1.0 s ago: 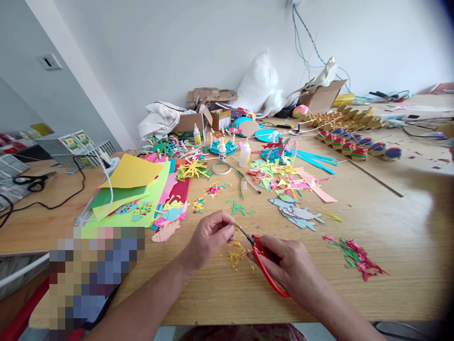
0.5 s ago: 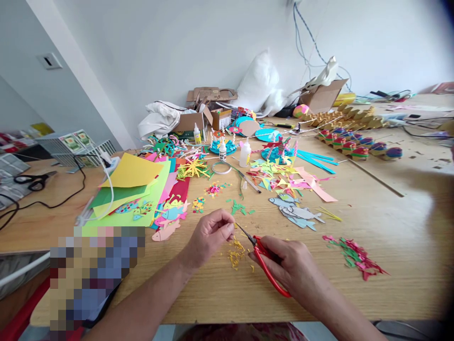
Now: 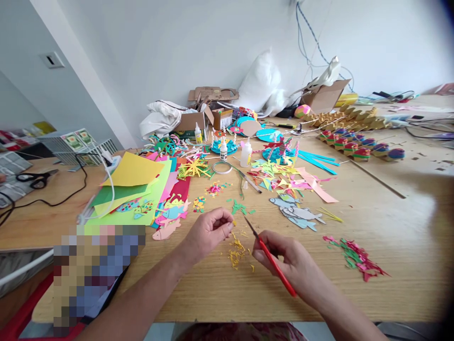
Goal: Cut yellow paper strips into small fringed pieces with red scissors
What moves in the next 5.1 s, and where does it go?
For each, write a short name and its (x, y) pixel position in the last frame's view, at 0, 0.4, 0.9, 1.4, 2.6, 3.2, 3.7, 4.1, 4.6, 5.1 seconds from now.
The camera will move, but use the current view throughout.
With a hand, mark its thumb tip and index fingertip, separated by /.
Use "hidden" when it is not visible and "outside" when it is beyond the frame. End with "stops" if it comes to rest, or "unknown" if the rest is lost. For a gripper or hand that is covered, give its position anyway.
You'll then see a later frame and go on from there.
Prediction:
red-handled scissors: (267, 254) (253, 226) (259, 218) (253, 224) (252, 228) (259, 254) (259, 255) (261, 259) (259, 266) (259, 270)
small yellow paper piece: (233, 224) (239, 232) (239, 225) (238, 228) (237, 232) (233, 230) (234, 232) (234, 235) (219, 223) (202, 199)
left hand: (236, 227)/(233, 228) (236, 234)/(239, 239) (241, 230)/(239, 234) (235, 228)/(235, 233) (236, 228)/(234, 236) (235, 226)/(233, 233) (235, 231)/(233, 238) (234, 235)/(231, 241) (219, 221)/(216, 227) (198, 199)/(198, 203)
right hand: (251, 251)/(261, 259) (241, 231)/(243, 228) (240, 225)/(246, 219) (239, 231)/(242, 226) (237, 232)/(246, 233) (248, 250)/(262, 261) (251, 251)/(265, 264) (251, 253)/(267, 267) (253, 260)/(260, 269) (255, 263)/(259, 270)

